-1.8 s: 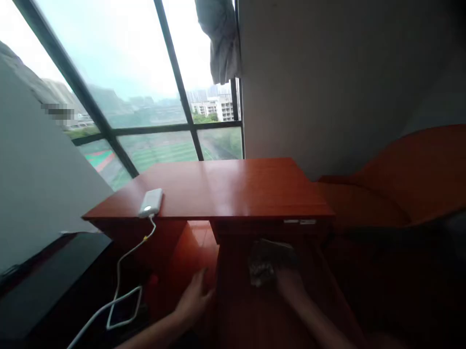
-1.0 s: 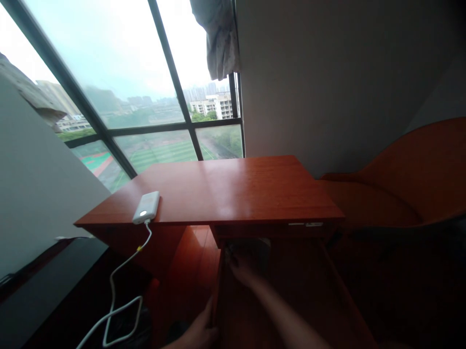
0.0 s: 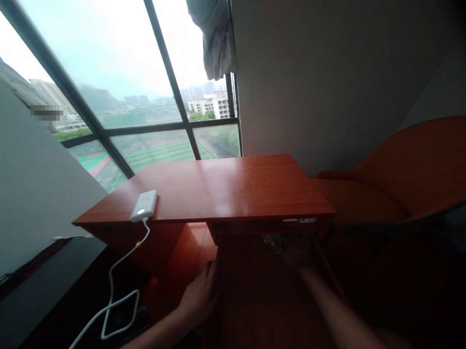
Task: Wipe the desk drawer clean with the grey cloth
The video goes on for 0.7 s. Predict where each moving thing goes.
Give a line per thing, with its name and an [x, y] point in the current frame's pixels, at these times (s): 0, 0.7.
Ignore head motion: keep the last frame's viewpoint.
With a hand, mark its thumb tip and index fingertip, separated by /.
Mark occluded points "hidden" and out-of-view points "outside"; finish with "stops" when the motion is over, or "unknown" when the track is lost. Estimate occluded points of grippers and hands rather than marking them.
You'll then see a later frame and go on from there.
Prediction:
grey patterned cloth: [285, 244] [253, 247]
left hand: [214, 293]/[218, 263] [219, 268]/[221, 256]
right hand: [280, 243]/[281, 231] [242, 243]/[245, 234]

